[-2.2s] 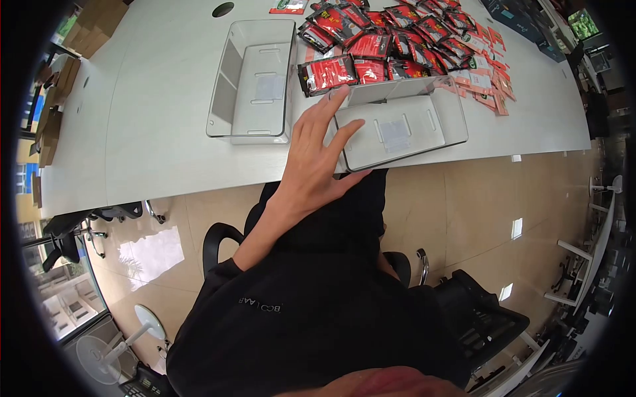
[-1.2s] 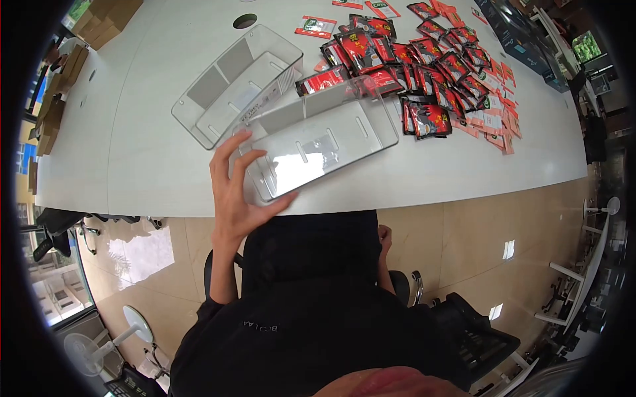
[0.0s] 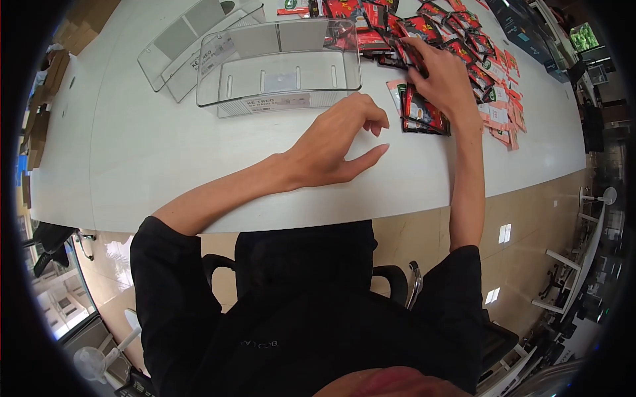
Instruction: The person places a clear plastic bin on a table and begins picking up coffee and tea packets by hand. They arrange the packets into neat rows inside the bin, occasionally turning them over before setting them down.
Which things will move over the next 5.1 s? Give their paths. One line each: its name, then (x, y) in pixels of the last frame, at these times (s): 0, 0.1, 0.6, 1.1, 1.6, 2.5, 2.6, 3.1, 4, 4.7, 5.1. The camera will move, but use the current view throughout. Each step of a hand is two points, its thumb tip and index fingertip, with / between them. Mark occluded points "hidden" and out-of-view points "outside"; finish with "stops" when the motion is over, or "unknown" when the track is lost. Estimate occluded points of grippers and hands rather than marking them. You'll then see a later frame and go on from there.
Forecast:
thick stack of red and black coffee packets: (409, 54) (413, 56) (386, 61) (351, 92) (311, 82) (348, 96) (350, 99) (359, 106) (350, 101) (364, 118) (356, 131)
few red and black coffee packets: hidden hidden hidden hidden hidden (404, 61) (408, 60) (417, 44) (357, 93) hidden hidden
left hand: (380, 144)/(383, 121) (383, 149)/(386, 127) (374, 133)/(380, 85) (344, 123)/(354, 97) (349, 122)/(356, 105) (365, 143)/(364, 136) (366, 147)/(366, 137) (371, 153)/(364, 150) (362, 141)/(364, 120) (363, 154)/(368, 120) (355, 153)/(362, 101)
right hand: (413, 69)/(408, 38) (419, 67)/(413, 38) (387, 86)/(381, 65) (368, 118)/(370, 107) (385, 94)/(379, 62) (403, 69)/(401, 43) (408, 65)/(403, 44) (427, 50)/(423, 36) (400, 108)/(364, 110) (353, 132)/(361, 87) (343, 142)/(360, 123)

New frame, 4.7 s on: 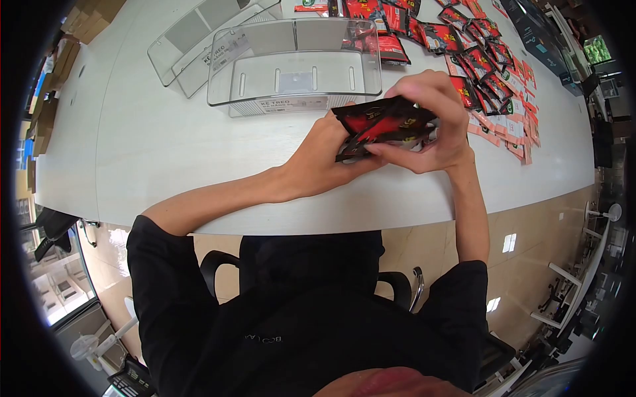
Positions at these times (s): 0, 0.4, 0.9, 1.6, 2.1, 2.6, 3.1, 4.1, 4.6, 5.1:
clear plastic bin: (294, 67) (294, 67) (294, 67) (294, 67) (294, 67) (294, 67) (294, 67) (294, 67) (294, 67) (323, 94)
thick stack of red and black coffee packets: (384, 127) (375, 140) (385, 139) (357, 123) (386, 138) (383, 137) (377, 130) (382, 138) (417, 119) (473, 69)
left hand: (379, 163)/(386, 129) (371, 162)/(382, 109) (384, 181)/(386, 112) (372, 148)/(354, 97) (370, 151)/(380, 105) (369, 155)/(376, 106) (379, 159)/(377, 111) (379, 166)/(368, 119) (273, 119)/(245, 94) (302, 138)/(300, 129)
right hand: (371, 142)/(385, 97) (361, 152)/(381, 134) (363, 148)/(369, 98) (375, 153)/(374, 107) (394, 137)/(388, 97) (409, 127)/(404, 96) (402, 137)/(412, 101) (374, 156)/(373, 122) (403, 142)/(428, 101) (476, 69)/(490, 56)

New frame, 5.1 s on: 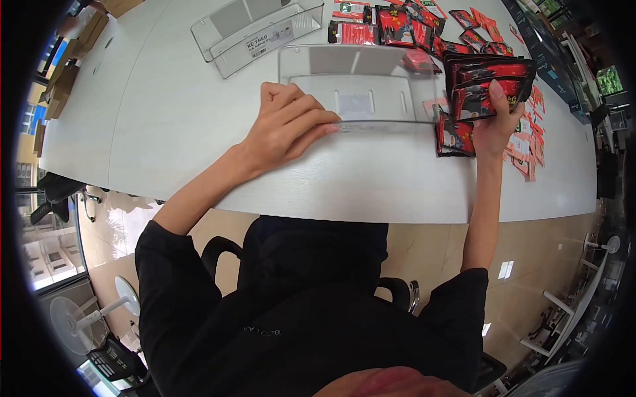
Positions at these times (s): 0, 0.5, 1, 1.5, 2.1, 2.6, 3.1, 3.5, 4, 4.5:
clear plastic bin: (356, 91) (392, 106) stops
thick stack of red and black coffee packets: (487, 85) (365, 75) (369, 83) (367, 69) (360, 69) (361, 58) (363, 70) stops
small stack of red and black coffee packets: (455, 137) (455, 137) (455, 137) (455, 137) (455, 137) (455, 137) (455, 137) (472, 161) (512, 153) (404, 57)
left hand: (332, 128)/(333, 119) (341, 106)/(329, 79) (348, 96)/(322, 54) (350, 96)/(324, 52) (347, 87)/(328, 59) (349, 86)/(328, 58) (336, 71)/(314, 51) (335, 67)/(314, 50) (342, 81)/(315, 57) (352, 95)/(343, 68)
right hand: (490, 84)/(503, 74) (354, 94)/(370, 54) (383, 117)/(374, 51) (380, 85)/(390, 35) (382, 89)/(385, 55) (368, 98)/(362, 96) (475, 157)/(489, 150) (462, 158)/(494, 158) (509, 156)/(553, 151) (410, 49)/(434, 11)

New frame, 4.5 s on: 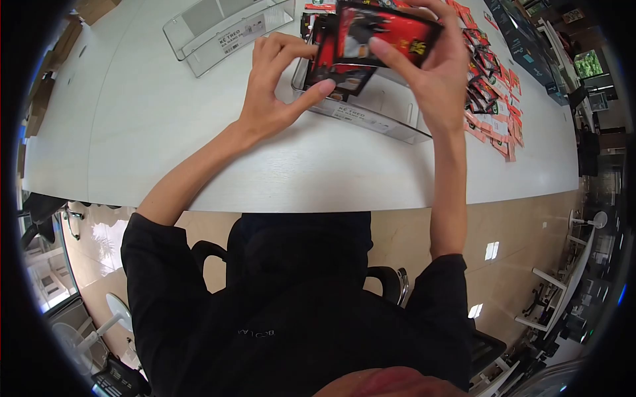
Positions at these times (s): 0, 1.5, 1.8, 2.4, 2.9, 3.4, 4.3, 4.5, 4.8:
small stack of red and black coffee packets: (380, 42) (326, 69) (325, 69) (329, 56) (325, 67) (329, 68) (328, 64) (327, 62) (327, 57)
left hand: (327, 84)/(316, 58) (318, 74)/(306, 59) (314, 72)/(298, 65) (310, 73)/(288, 50) (313, 79)/(292, 48) (306, 79)/(297, 43) (311, 70)/(296, 58) (315, 66)/(296, 58) (313, 62)/(293, 57)
right hand: (385, 35)/outside (361, 64)/(369, 13) (373, 57)/(381, 18) (372, 57)/(380, 32) (355, 70)/(362, 42) (349, 95)/(371, 62) (346, 85)/(336, 81) (343, 87)/(328, 91) (339, 87)/(324, 69)

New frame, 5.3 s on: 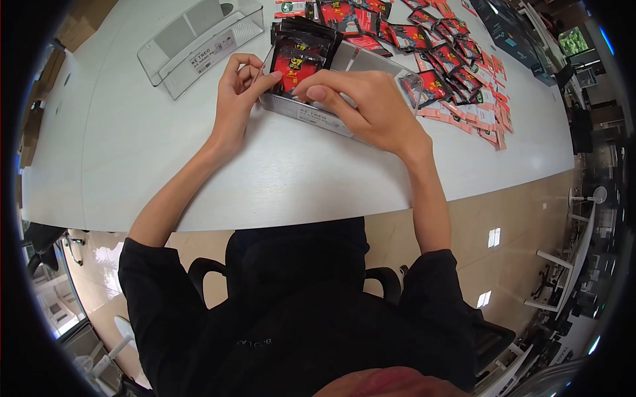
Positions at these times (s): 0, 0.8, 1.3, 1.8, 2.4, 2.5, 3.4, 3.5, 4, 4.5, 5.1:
few red and black coffee packets: hidden (469, 85) (484, 62) (455, 52) (422, 50) (423, 51) (290, 78) stops
few red and black coffee packets: hidden hidden hidden hidden hidden hidden (442, 99) (442, 99) (442, 99) (465, 84) (427, 70)
left hand: (276, 76)/(263, 67) (277, 73)/(261, 67) (272, 73)/(258, 67) (274, 72)/(260, 67) (276, 72)/(260, 67) (277, 72)/(260, 67) (282, 90)/(263, 61) (281, 89)/(261, 58) (278, 79)/(258, 55) (274, 69)/(255, 54) (272, 69)/(255, 56)
right hand: (314, 90)/(306, 87) (457, 77)/(476, 88) (473, 67)/(503, 62) (452, 55)/(492, 39) (426, 62)/(442, 44) (427, 62)/(442, 46) (309, 79)/(318, 68) (307, 77)/(316, 72) (437, 63)/(451, 47) (457, 83)/(481, 73) (414, 81)/(433, 67)

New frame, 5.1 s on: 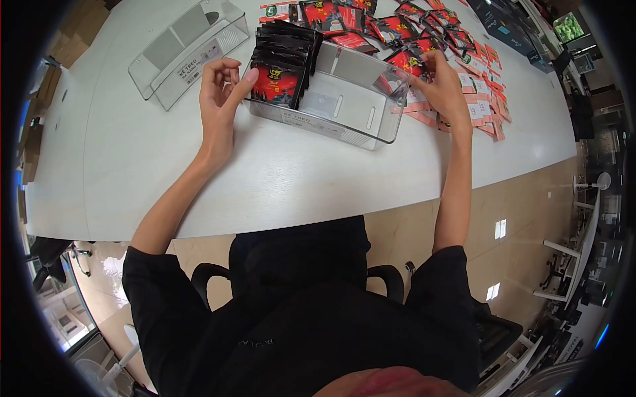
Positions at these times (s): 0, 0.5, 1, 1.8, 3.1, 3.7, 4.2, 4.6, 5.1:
few red and black coffee packets: (415, 64) (384, 23) (272, 78) (265, 88) (253, 123) (253, 120) (259, 118) stops
red and black coffee packet: hidden hidden hidden hidden hidden hidden hidden (430, 47) (378, 37)
left hand: (254, 75)/(239, 64) (215, 71)/(237, 69) (256, 86)/(245, 73) (251, 77)/(251, 69) (237, 125)/(228, 63) (237, 105)/(217, 74) (210, 83)/(222, 66) (255, 88)/(228, 67) (195, 65)/(230, 66)
right hand: (403, 75)/(423, 60) (400, 26)/outside (284, 85)/(277, 51) (280, 91)/(271, 72) (265, 130)/(267, 44) (277, 131)/(278, 121) (337, 37)/(339, 29) (415, 51)/(439, 35) (379, 32)/(391, 11)

